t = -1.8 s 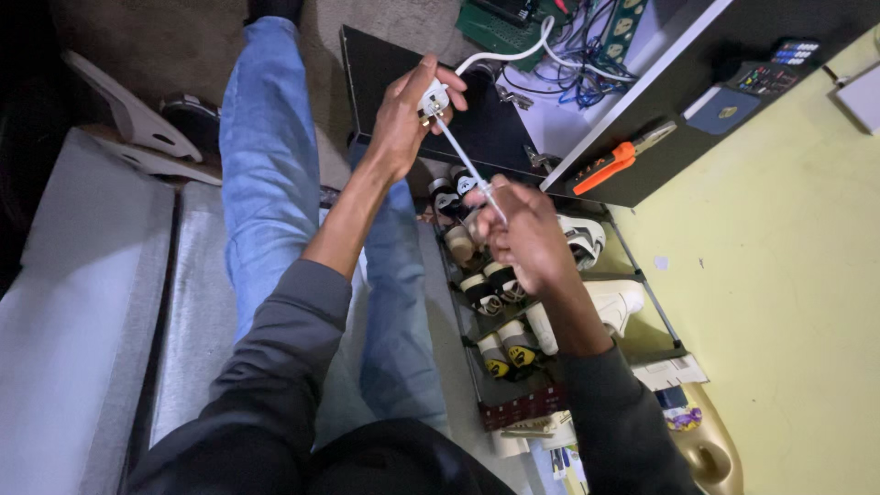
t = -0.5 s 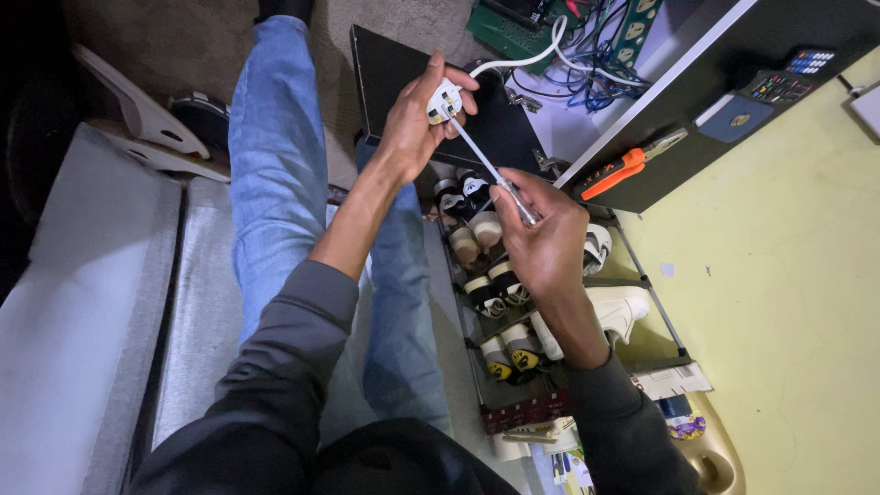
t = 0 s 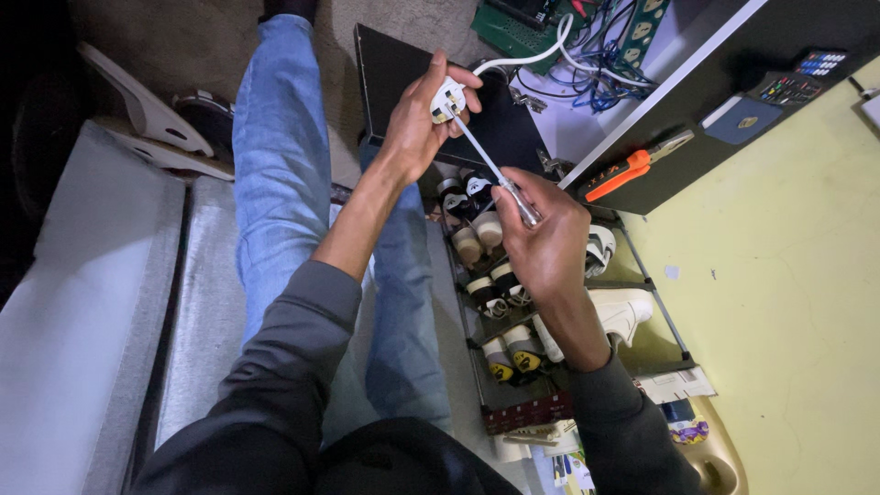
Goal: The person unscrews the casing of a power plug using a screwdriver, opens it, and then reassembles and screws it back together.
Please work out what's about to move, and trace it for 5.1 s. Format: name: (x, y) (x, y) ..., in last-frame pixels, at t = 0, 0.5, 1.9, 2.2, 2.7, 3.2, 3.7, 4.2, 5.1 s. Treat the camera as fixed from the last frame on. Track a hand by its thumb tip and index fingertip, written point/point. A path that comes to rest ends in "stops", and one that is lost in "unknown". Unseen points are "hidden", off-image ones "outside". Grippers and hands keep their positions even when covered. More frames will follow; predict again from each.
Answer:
left hand: (434, 55)/(473, 85) (434, 55)/(479, 87) (436, 60)/(480, 98) (435, 62)/(480, 97) (448, 68)/(479, 101) (449, 75)/(477, 108) (438, 66)/(472, 96) (440, 67)/(472, 100) (442, 59)/(472, 84)
right hand: (498, 189)/(505, 171) (516, 196)/(502, 179) (499, 199)/(497, 170) (515, 179)/(518, 144) (520, 190)/(492, 202) (512, 201)/(518, 186) (527, 170)/(523, 149) (514, 170)/(510, 174) (513, 183)/(518, 184)

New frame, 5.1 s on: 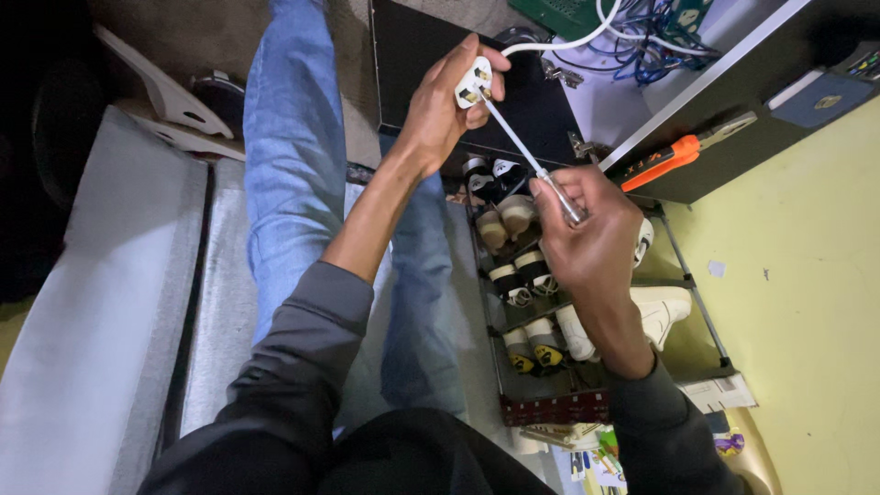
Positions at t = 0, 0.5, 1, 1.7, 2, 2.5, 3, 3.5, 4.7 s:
white power plug with cord: (473, 83) (475, 80) (484, 95) stops
clear-handled screwdriver: (533, 164) (536, 161) (532, 178) (554, 164) (538, 172) stops
left hand: (466, 40)/(499, 67) (467, 41)/(501, 64) (485, 56)/(511, 88) (483, 63)/(505, 87) (480, 57)/(501, 81) (471, 51)/(499, 82) (479, 57)/(501, 87) (487, 64)/(503, 94) (484, 58)/(504, 85)
right hand: (538, 182)/(543, 182) (539, 181)/(544, 181) (551, 180)/(531, 216) (576, 168)/(577, 146) (561, 187)/(549, 211) (546, 193)/(554, 198) (550, 198)/(571, 196) (549, 183)/(565, 193) (554, 194)/(565, 175)

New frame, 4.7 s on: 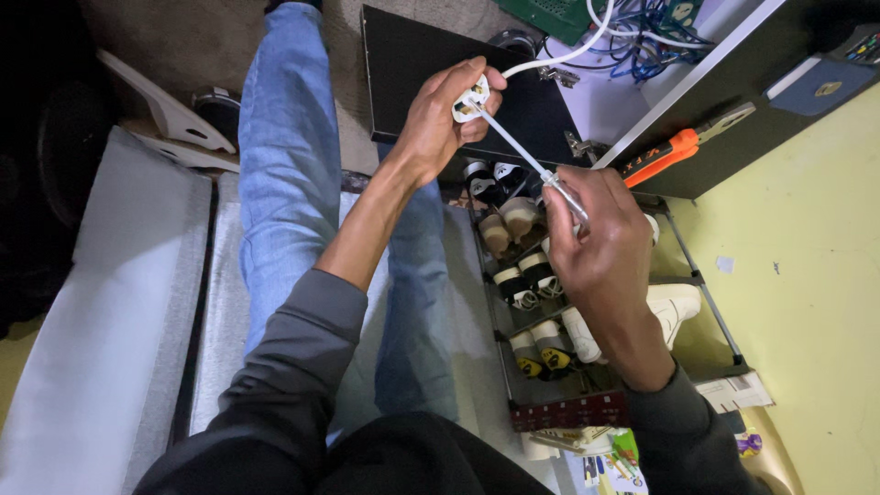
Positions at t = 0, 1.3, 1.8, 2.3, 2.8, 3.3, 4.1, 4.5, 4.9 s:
white power plug with cord: (472, 99) (480, 110) (481, 124) (483, 106) (479, 100) (475, 95) (478, 100) (483, 118) (476, 117)
clear-handled screwdriver: (536, 168) (535, 183) (547, 167) (537, 170) (524, 174) (530, 183) (533, 186) (556, 170) (530, 171)
left hand: (476, 62)/(496, 87) (485, 69)/(503, 109) (480, 91)/(497, 127) (492, 83)/(495, 105) (474, 55)/(507, 89) (467, 51)/(503, 85) (480, 59)/(507, 94) (486, 79)/(505, 117) (481, 83)/(496, 116)
right hand: (550, 192)/(560, 172) (559, 191)/(527, 214) (554, 183)/(558, 172) (553, 182)/(556, 157) (530, 213)/(531, 192) (544, 215)/(550, 188) (545, 218)/(539, 194) (570, 187)/(566, 170) (547, 197)/(544, 172)

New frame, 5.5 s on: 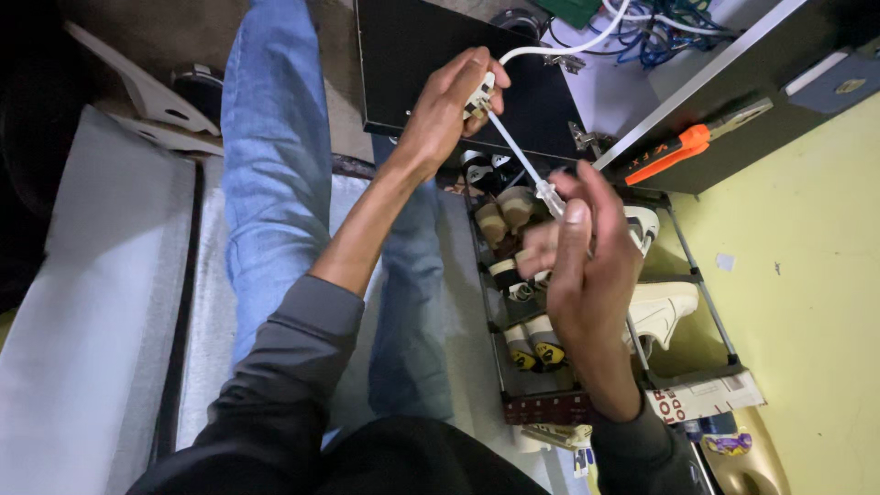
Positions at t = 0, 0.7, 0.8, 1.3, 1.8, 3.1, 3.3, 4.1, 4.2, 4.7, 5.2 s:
clear-handled screwdriver: (536, 180) (541, 175) (546, 166) (547, 178) (518, 198) (492, 211) (494, 209) (510, 199) (502, 204) (515, 179) (502, 203)
left hand: (478, 52)/(502, 85) (476, 53)/(500, 99) (476, 51)/(496, 100) (473, 53)/(496, 98) (472, 46)/(500, 94) (483, 53)/(507, 104) (486, 56)/(505, 104) (483, 48)/(509, 97) (483, 47)/(509, 97) (483, 52)/(497, 96) (482, 39)/(505, 90)
right hand: (575, 212)/(581, 174) (557, 194)/(555, 175) (584, 207)/(566, 173) (567, 206)/(573, 181) (540, 221)/(503, 227) (503, 235)/(467, 246) (506, 243)/(473, 254) (524, 231)/(493, 227) (521, 228)/(479, 237) (528, 211)/(511, 220) (513, 226)/(480, 222)

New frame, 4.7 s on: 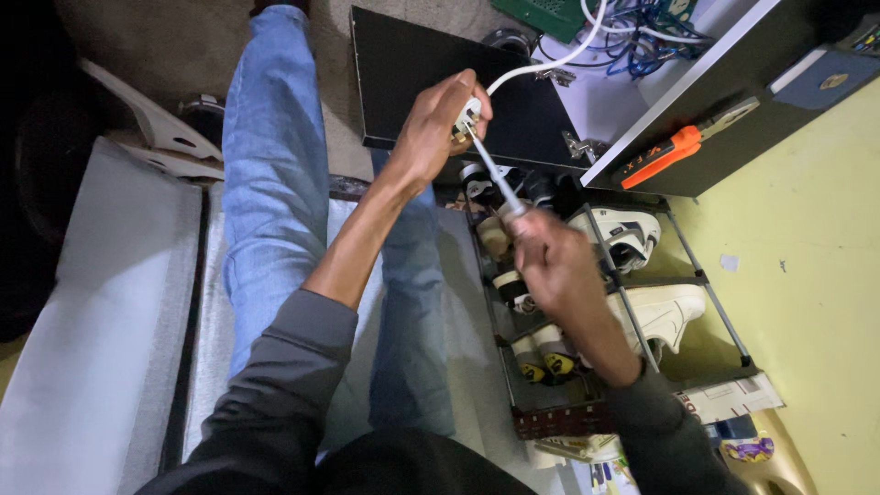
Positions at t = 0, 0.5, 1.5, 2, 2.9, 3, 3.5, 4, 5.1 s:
white power plug with cord: (467, 115) (466, 114) (461, 112) (461, 109) (461, 119) (459, 118) (455, 112) (449, 111) (457, 107)
clear-handled screwdriver: (507, 194) (496, 217) (526, 182) (493, 211) (500, 215) (492, 217) (532, 177) (492, 197) (544, 154)
left hand: (466, 76)/(484, 116) (463, 65)/(490, 110) (455, 70)/(477, 111) (451, 65)/(482, 105) (455, 68)/(483, 114) (453, 69)/(483, 114) (450, 67)/(473, 107) (441, 60)/(472, 106) (445, 60)/(486, 94)
right hand: (522, 224)/(507, 233) (508, 238)/(476, 238) (544, 212)/(545, 194) (515, 221)/(466, 252) (510, 241)/(481, 241) (512, 239)/(472, 256) (550, 199)/(556, 170) (501, 230)/(488, 213) (504, 161)/(506, 151)

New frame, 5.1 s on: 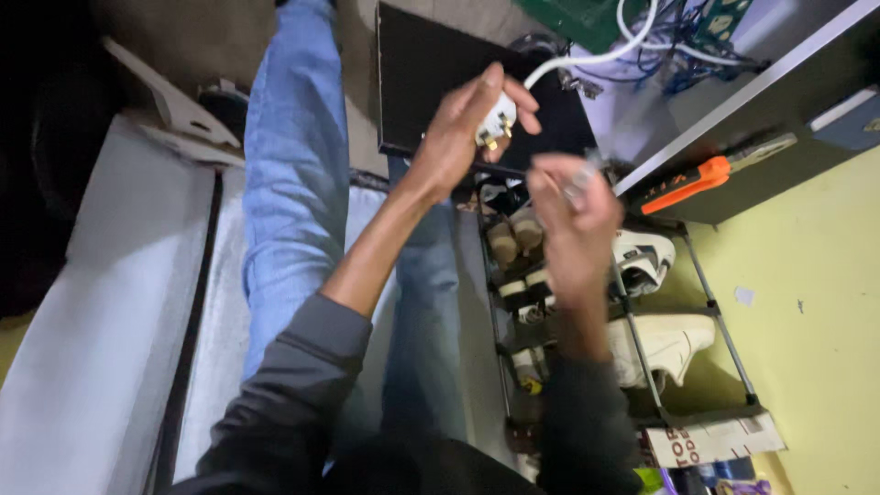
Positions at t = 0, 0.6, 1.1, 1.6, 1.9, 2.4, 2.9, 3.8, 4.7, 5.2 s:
white power plug with cord: (496, 120) (517, 100) (488, 62) (466, 27) outside outside (489, 86) (546, 86) (544, 83) (532, 82)
clear-handled screwdriver: (580, 179) (561, 81) (528, 36) (559, 38) (604, 8) (555, 52) (510, 92) (592, 89) (596, 88) (590, 76)
white plug cover plate: hidden hidden hidden hidden hidden hidden hidden (456, 68) (469, 90) (474, 89)
left hand: (492, 71)/(527, 109) (534, 78)/(542, 88) (500, 70)/(516, 41) outside outside outside (509, 43)/(482, 81) (500, 56)/(492, 82) (523, 102)/(523, 65) (528, 90)/(518, 75)
right hand: (538, 182)/(541, 170) (511, 121)/(513, 111) (482, 89)/(479, 79) (508, 69)/(504, 74) (546, 27)/(543, 29) unknown

